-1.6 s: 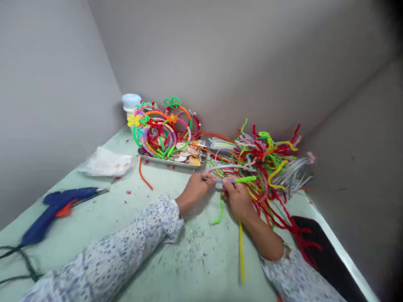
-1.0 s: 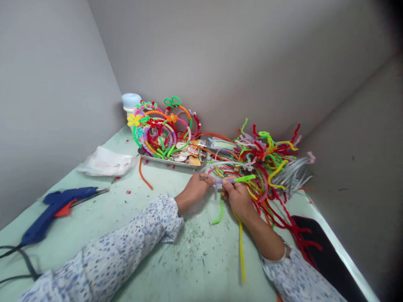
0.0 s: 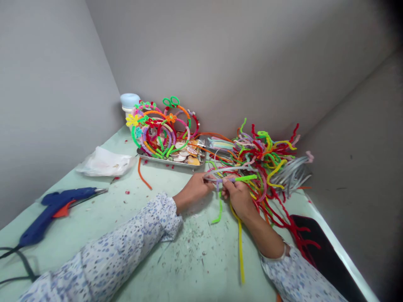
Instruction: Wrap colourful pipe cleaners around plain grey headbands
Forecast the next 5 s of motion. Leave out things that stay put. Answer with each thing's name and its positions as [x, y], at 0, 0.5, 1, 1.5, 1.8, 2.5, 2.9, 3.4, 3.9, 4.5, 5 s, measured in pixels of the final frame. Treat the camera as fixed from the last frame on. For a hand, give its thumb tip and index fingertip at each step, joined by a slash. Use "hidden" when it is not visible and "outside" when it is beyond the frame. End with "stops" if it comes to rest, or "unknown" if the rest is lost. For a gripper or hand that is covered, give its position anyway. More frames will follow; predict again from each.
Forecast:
left hand: [215, 187]/[217, 187] [216, 183]/[215, 183] [218, 183]/[215, 185] [220, 183]/[215, 184] [220, 181]/[214, 184] [215, 181]/[209, 185] [217, 179]/[210, 186] [214, 179]/[209, 186] [216, 179]/[212, 178] [216, 180]/[216, 179] [215, 179]/[217, 181]

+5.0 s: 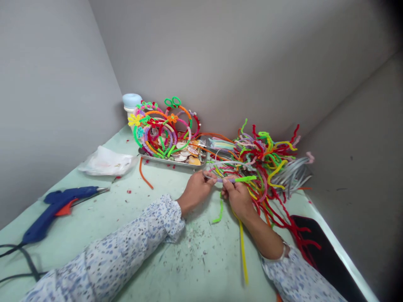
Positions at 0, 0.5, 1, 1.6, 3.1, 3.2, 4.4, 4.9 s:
left hand: [216, 179]/[217, 181] [216, 179]/[215, 184] [215, 180]/[215, 185] [212, 184]/[212, 186] [216, 183]/[216, 184] [217, 183]/[215, 184] unknown

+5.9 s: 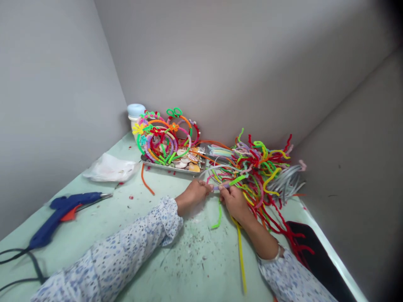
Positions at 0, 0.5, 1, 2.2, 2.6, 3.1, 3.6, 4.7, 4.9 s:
grey headband with green-wrapped end: [209, 174] [201, 171] [202, 171] [206, 173] [205, 184] [202, 185] [203, 183] [197, 177] [196, 177]
lilac pipe cleaner: [220, 187] [217, 183] [221, 185] [224, 184] [220, 180] [214, 177] [214, 175] [210, 169] [209, 168]
lime green pipe cleaner: [220, 212] [220, 212] [220, 212] [220, 212] [220, 212] [220, 212] [219, 193] [238, 156] [220, 172]
right hand: [220, 185]/[221, 195] [222, 181]/[219, 189] [220, 183]/[221, 194] [223, 182]/[225, 193] [235, 177]/[232, 186] [248, 172]/[243, 178] [242, 184]/[238, 185] [241, 181]/[241, 184] [250, 189]/[249, 194]

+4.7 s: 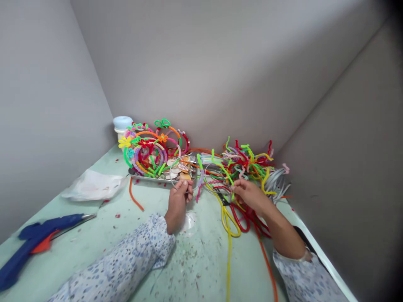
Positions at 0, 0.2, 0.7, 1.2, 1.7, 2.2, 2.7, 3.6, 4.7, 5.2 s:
grey headband with green-wrapped end: [188, 188] [187, 188] [185, 187] [185, 188] [185, 188] [187, 188] [186, 187] [180, 185] [176, 175] [175, 174]
lilac pipe cleaner: [200, 179] [198, 178] [196, 176] [196, 176] [196, 176] [199, 176] [197, 174] [191, 174] [181, 169] [182, 167]
short crinkled pink pipe cleaner: hidden hidden hidden [218, 162] [225, 184] [215, 178] [203, 187] [209, 191] [189, 199] [187, 203]
lime green pipe cleaner: [222, 168] [205, 185] stops
left hand: [189, 180]/[192, 184] [188, 180]/[191, 183] [186, 179]/[190, 183] [186, 179]/[190, 183] [188, 180]/[191, 184] [190, 181]/[193, 185] [192, 181]/[195, 182] [192, 181]/[194, 181] [185, 171]/[186, 177] [185, 170]/[186, 175]
right hand: [231, 188]/[232, 191] [241, 196]/[240, 200] [216, 182]/[213, 183] [230, 166]/[230, 168] [223, 183]/[222, 186] [218, 185]/[219, 187] [205, 197]/[206, 200] [211, 206]/[216, 208] [191, 229]/[203, 244] [183, 239]/[196, 246]

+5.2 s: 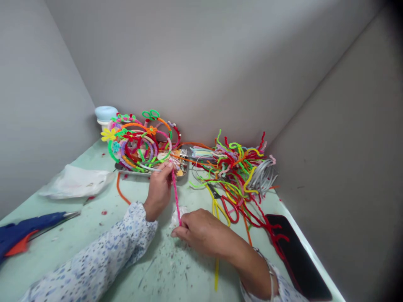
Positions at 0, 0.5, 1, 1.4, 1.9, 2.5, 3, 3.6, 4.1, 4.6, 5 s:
grey headband with green-wrapped end: [164, 169] [163, 167] [176, 169] [192, 189] [196, 196] [193, 178] [200, 166] [189, 163] [197, 171] [191, 167] [195, 168]
lilac pipe cleaner: [171, 161] [178, 163] [188, 165] [203, 182] [203, 185] hidden hidden hidden hidden [201, 180] [205, 177]
short crinkled pink pipe cleaner: [176, 198] [176, 199] [193, 202] [186, 233] [178, 229] [197, 210] hidden hidden hidden hidden hidden
long pink pipe cleaner: hidden hidden hidden hidden hidden [249, 154] [240, 162] [208, 157] [214, 177] [219, 170] [215, 169]
left hand: [174, 164]/[175, 170] [175, 162]/[176, 168] [185, 164]/[188, 172] [205, 193]/[207, 202] [211, 207]/[214, 211] [210, 178]/[212, 177] [216, 162]/[223, 171] [206, 161]/[207, 171] [216, 174]/[212, 184] [189, 156]/[190, 159] [192, 158]/[195, 160]
right hand: [172, 233]/[185, 239] [168, 237]/[182, 243] [227, 184]/[225, 187] [243, 187]/[238, 188] [235, 180]/[236, 185] [258, 154]/[257, 161] [241, 173]/[237, 172] [223, 180]/[215, 172] [227, 170]/[221, 167] [219, 170]/[216, 177] [207, 185]/[211, 192]

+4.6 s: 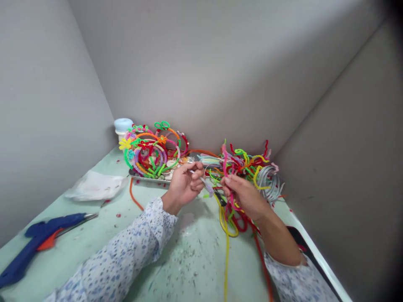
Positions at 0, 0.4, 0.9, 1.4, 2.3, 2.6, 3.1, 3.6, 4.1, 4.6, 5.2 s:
grey headband with green-wrapped end: [199, 174] [203, 176] [195, 182] [192, 207] [187, 207] [186, 206] [194, 209] [194, 208] [198, 207] stops
lilac pipe cleaner: [208, 188] [212, 184] [204, 192] [201, 212] [198, 214] [196, 215] [199, 216] [196, 214] [200, 215] stops
long pink pipe cleaner: [226, 178] [222, 177] [234, 174] [221, 204] [209, 194] [211, 189] [214, 193] [204, 200] stops
left hand: [197, 164]/[199, 168] [200, 166]/[203, 168] [199, 181]/[202, 181] [196, 199]/[195, 194] [184, 191]/[184, 194] [180, 189]/[181, 196] [199, 197]/[199, 195] [198, 195]/[197, 200] [199, 198]/[199, 204] [199, 201]/[199, 206] [200, 200]/[201, 203]
right hand: [226, 178]/[223, 184] [214, 192]/[219, 200] [227, 174]/[221, 180] [222, 177]/[215, 183] [223, 183]/[216, 188] [224, 185]/[218, 189] [210, 192]/[207, 189] [203, 202]/[195, 196] [204, 197]/[202, 198] [204, 198]/[203, 202] [204, 198]/[204, 201]

